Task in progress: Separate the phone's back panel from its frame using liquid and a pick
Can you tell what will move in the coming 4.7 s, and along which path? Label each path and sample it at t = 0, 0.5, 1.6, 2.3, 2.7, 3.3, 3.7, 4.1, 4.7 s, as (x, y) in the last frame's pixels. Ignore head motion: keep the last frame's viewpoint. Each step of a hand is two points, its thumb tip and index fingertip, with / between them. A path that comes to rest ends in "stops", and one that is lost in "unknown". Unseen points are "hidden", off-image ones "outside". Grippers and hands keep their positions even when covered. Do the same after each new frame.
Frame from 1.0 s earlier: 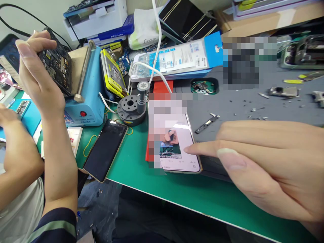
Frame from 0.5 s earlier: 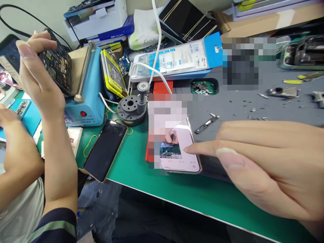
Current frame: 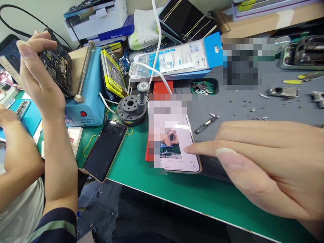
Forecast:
right hand: (225, 152)/(192, 153) (224, 152)/(191, 153) (224, 153)/(191, 154) (224, 152)/(191, 154) (218, 151)/(185, 153) (207, 140)/(173, 145) (222, 144)/(185, 146) (219, 145)/(185, 150) (219, 146)/(187, 150)

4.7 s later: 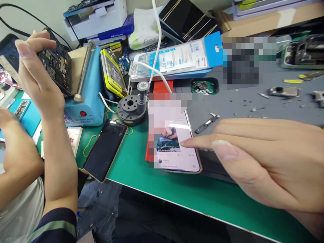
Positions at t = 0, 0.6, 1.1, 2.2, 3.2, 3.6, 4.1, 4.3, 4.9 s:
right hand: (220, 146)/(187, 150) (209, 133)/(179, 136) (197, 135)/(174, 135) unknown

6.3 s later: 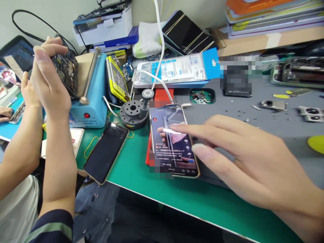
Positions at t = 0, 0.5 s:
opened phone with exposed internals: (65, 70) (55, 75)
left hand: (34, 55)/(69, 49) (24, 51)/(61, 52)
right hand: (192, 148)/(171, 132) (197, 124)/(196, 113)

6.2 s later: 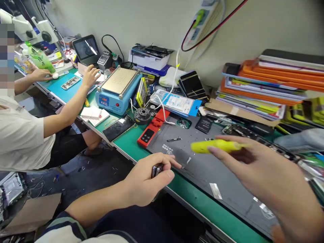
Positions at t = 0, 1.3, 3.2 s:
opened phone with exposed internals: (157, 174) (241, 169) (292, 179)
yellow squeeze bottle: (215, 146) (137, 123) (137, 123)
small clear plastic pick: (216, 191) (217, 182) hidden
left hand: (178, 176)/(166, 178) (317, 158)/(278, 166) outside
right hand: (208, 144)/(210, 139) (212, 185)/(219, 190) outside

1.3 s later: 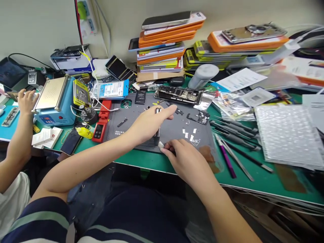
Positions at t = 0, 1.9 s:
opened phone with exposed internals: (154, 132) (171, 126)
thin metal tool: (238, 161) (210, 145)
left hand: (178, 105)/(171, 118) (187, 142)/(197, 117)
right hand: (161, 148)/(168, 149) (212, 143)/(202, 135)

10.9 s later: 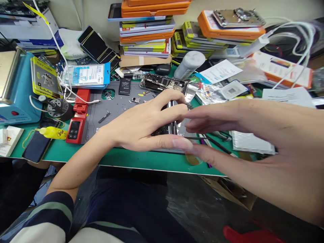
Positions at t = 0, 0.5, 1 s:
yellow squeeze bottle: (53, 133) (53, 133) (58, 137)

